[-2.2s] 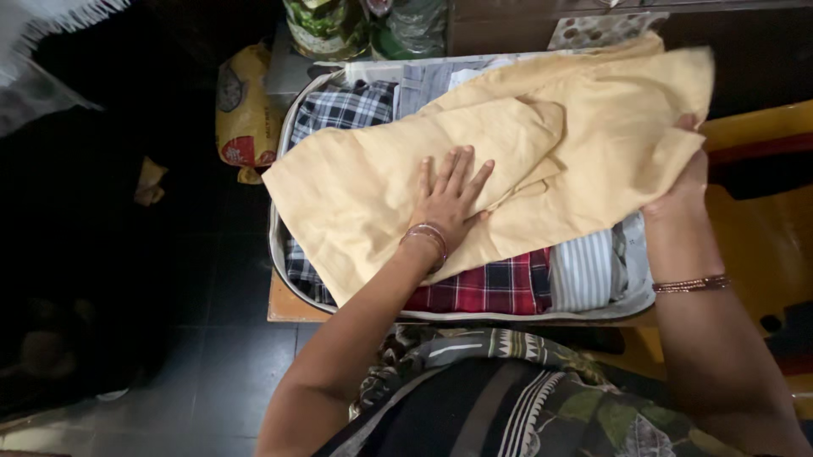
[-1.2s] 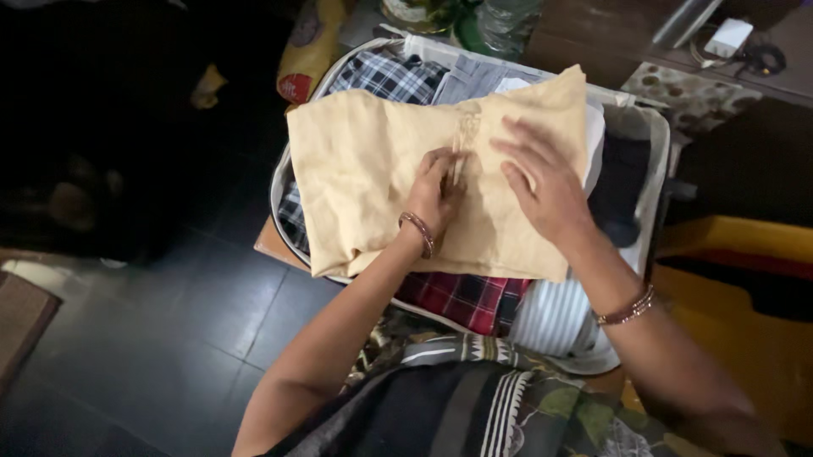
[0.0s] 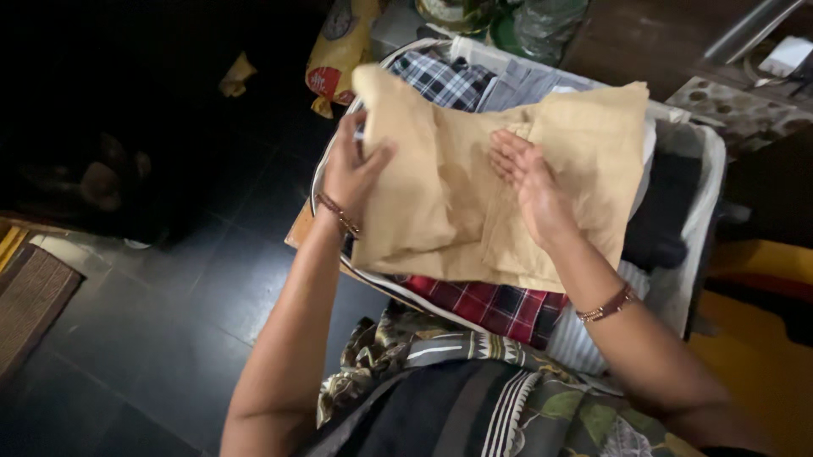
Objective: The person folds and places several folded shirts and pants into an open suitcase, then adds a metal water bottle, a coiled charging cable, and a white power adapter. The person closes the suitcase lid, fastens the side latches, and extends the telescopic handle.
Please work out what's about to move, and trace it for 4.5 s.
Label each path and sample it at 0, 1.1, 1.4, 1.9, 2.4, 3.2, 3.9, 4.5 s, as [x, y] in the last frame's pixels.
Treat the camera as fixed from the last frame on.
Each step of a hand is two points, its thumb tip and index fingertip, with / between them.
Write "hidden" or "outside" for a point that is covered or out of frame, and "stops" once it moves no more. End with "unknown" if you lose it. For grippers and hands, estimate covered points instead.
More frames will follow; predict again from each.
pale yellow garment: [495, 188] [565, 185] [560, 184] [680, 151] [607, 274] [593, 281] [580, 294] [553, 294]
left hand: [392, 148]/[369, 116] [524, 134]/[519, 106] [483, 157]/[460, 134] [494, 143]/[506, 140] [538, 236]/[518, 211] [528, 261]/[534, 251] [592, 301]/[605, 232] [555, 291]/[570, 243]
right hand: [539, 147]/[500, 134] [614, 189]/[620, 161] [603, 196]/[598, 175] [734, 198]/[723, 157] [624, 329]/[590, 298] [635, 348]/[579, 290] [606, 276]/[655, 236] [580, 289]/[632, 255]

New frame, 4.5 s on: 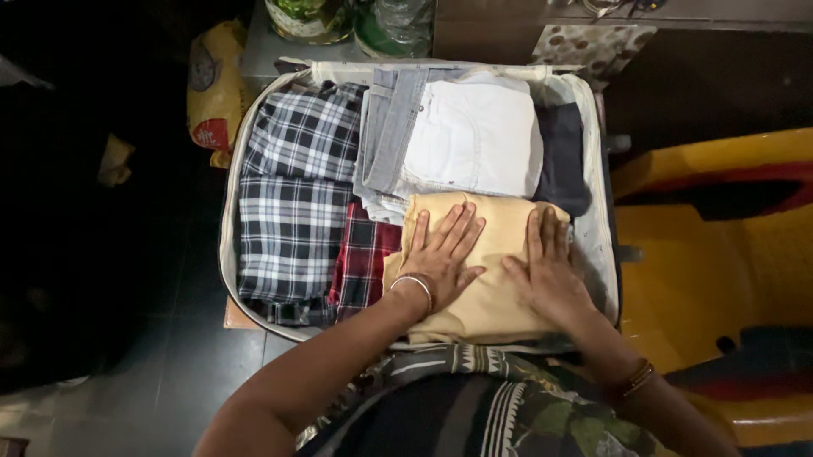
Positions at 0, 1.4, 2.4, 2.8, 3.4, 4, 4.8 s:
left hand: [481, 269]/[478, 219] [424, 324]/[436, 263] [445, 225]/[437, 178] [447, 220]/[439, 175] [413, 184]/[391, 147] [368, 163]/[350, 131] [322, 142]/[300, 107]
right hand: [504, 258]/[537, 210] [495, 323]/[471, 257] [527, 201]/[539, 162] [529, 198]/[543, 163] [405, 117]/[409, 80] [391, 106]/[399, 75] [361, 137]/[371, 104]

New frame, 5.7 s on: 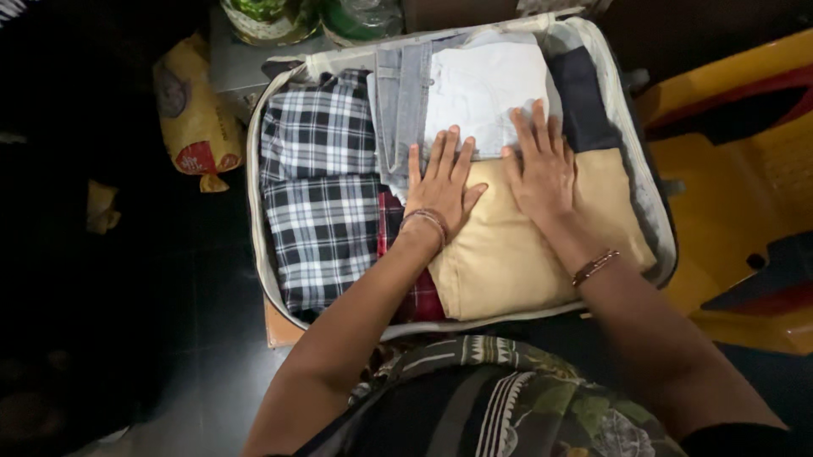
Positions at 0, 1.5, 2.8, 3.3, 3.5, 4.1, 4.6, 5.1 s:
left hand: [484, 186]/[467, 140] [468, 187]/[460, 127] [476, 291]/[485, 222] [473, 187]/[446, 137] [474, 179]/[442, 133] [430, 90]/[406, 56] [424, 92]/[406, 68] [325, 97]/[303, 89]
right hand: [507, 152]/[518, 111] [479, 316]/[432, 265] [472, 237]/[464, 175] [504, 166]/[507, 119] [500, 174]/[505, 126] [448, 87]/[453, 41] [445, 84]/[449, 55] [397, 105]/[391, 65]

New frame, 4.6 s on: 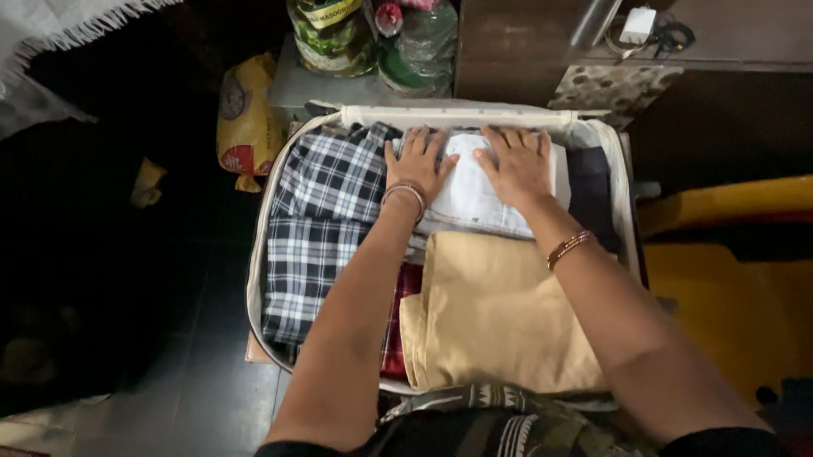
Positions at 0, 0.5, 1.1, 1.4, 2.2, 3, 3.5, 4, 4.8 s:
pale yellow garment: [508, 315] [508, 315] [508, 315] [508, 315] [508, 315] [531, 343] [532, 337] [570, 376] [597, 321]
left hand: [455, 158]/[443, 131] [360, 144]/[343, 131] [353, 148]/[339, 134] [373, 214]/[357, 177] [355, 251]/[324, 210] [437, 330]/[421, 278] [452, 335]/[425, 289] [504, 338]/[492, 299] [586, 275]/[565, 236]
right hand: [476, 156]/[485, 129] [425, 169]/[428, 130] [416, 179]/[420, 142] [391, 215]/[391, 178] [412, 339]/[399, 289] [548, 292]/[567, 238] [535, 303]/[556, 249] [569, 347]/[562, 301] [612, 346]/[615, 310]

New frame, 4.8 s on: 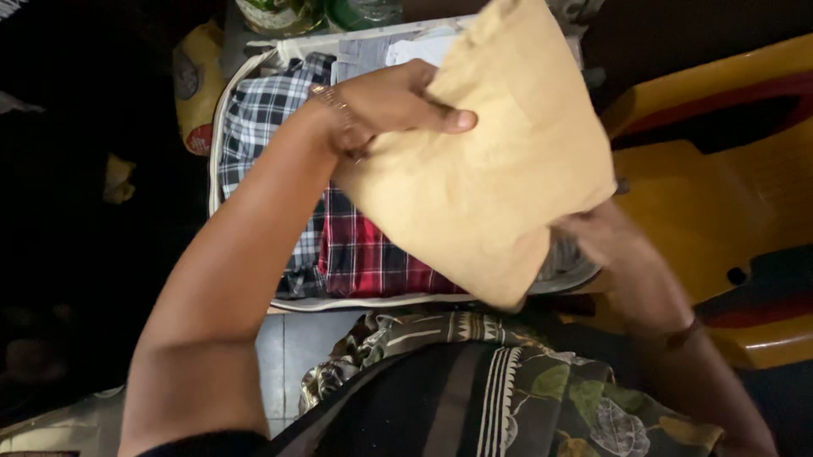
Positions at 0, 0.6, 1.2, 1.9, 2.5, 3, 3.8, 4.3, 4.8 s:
pale yellow garment: [489, 159] [510, 193] [512, 189] [512, 190] [522, 175] stops
left hand: [478, 121]/[466, 100] [524, 133]/[514, 116] [522, 128]/[515, 78] [474, 128]/[473, 87] [446, 123]/[442, 80] [436, 133]/[434, 93] [437, 142]/[438, 103] [518, 29]/outside outside
right hand: [545, 216]/[550, 188] [560, 265]/[585, 232] [537, 138]/[586, 97] [519, 151]/[544, 106] [444, 192]/[453, 138] [439, 238]/[426, 188] [444, 268]/[420, 218] [537, 64]/[527, 28] outside

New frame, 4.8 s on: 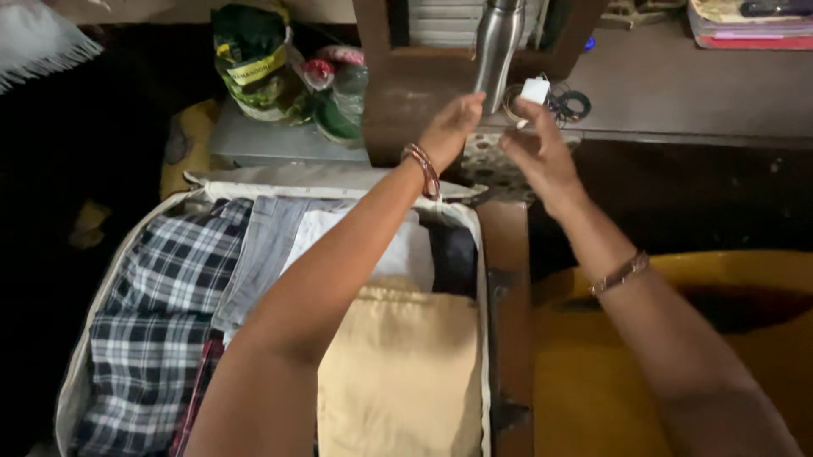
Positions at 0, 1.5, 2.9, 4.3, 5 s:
stainless steel water bottle: [497, 51] [523, 87] [225, 433] [227, 450] [223, 441]
left hand: [478, 110]/[483, 98] [469, 163]/[468, 67] outside/[168, 385] outside/[143, 414] outside/[228, 409]
right hand: [502, 142]/[518, 103] [546, 80]/[580, 15] outside/[277, 393] outside/[322, 434] outside/[271, 397]

